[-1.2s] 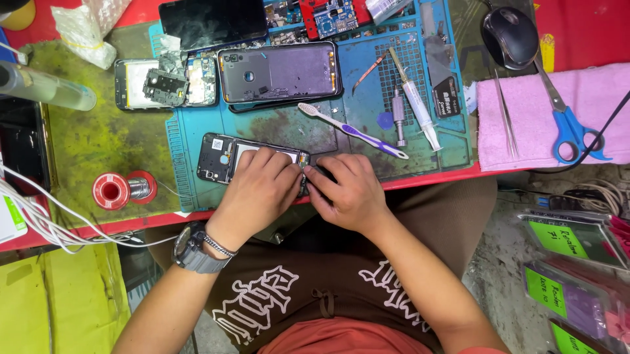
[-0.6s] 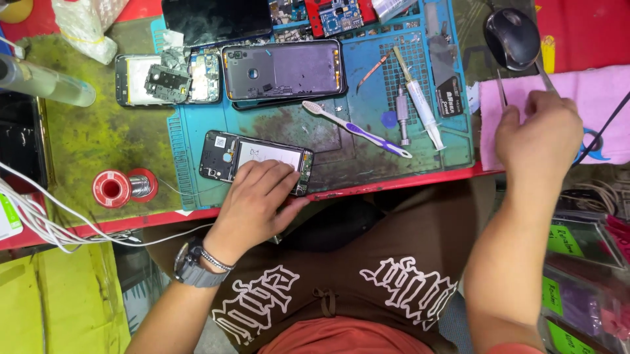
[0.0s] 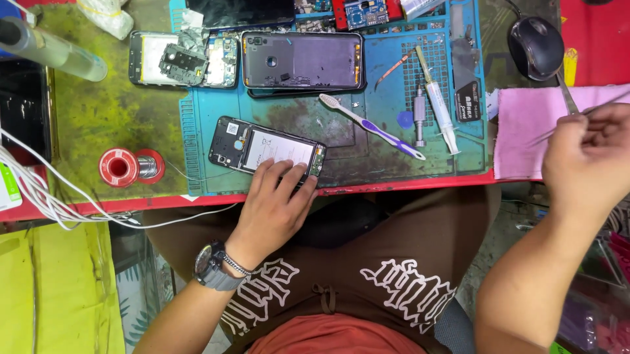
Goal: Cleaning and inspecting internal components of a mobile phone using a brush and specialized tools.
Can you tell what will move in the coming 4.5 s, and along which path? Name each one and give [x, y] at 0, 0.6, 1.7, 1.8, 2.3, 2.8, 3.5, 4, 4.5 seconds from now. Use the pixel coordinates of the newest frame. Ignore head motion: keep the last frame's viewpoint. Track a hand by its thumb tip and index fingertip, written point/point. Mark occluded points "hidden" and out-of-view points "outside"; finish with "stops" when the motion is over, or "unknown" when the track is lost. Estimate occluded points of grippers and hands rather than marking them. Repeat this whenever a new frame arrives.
opened phone with white battery: [267, 153] [270, 152] [275, 151] [275, 151] [273, 151] [274, 152] [272, 151] [265, 155] [252, 159]
metal tweezers: [581, 117] [353, 132] [353, 131] [353, 131] [360, 131] [359, 135] [362, 134] [359, 138] hidden
left hand: [313, 192]/[313, 178] [316, 190]/[318, 180] [320, 187]/[324, 182] [319, 187]/[322, 182] [317, 189]/[315, 188] [312, 195]/[318, 186] [315, 190]/[312, 190] [310, 194]/[313, 188] [293, 197]/[297, 188]
right hand: [582, 119]/[586, 121] [345, 135]/[355, 122] [344, 136]/[352, 123] [344, 136]/[352, 123] [352, 133]/[360, 122] [350, 139]/[359, 125] [353, 138]/[363, 126] [356, 139]/[365, 124] [337, 182]/[311, 167]

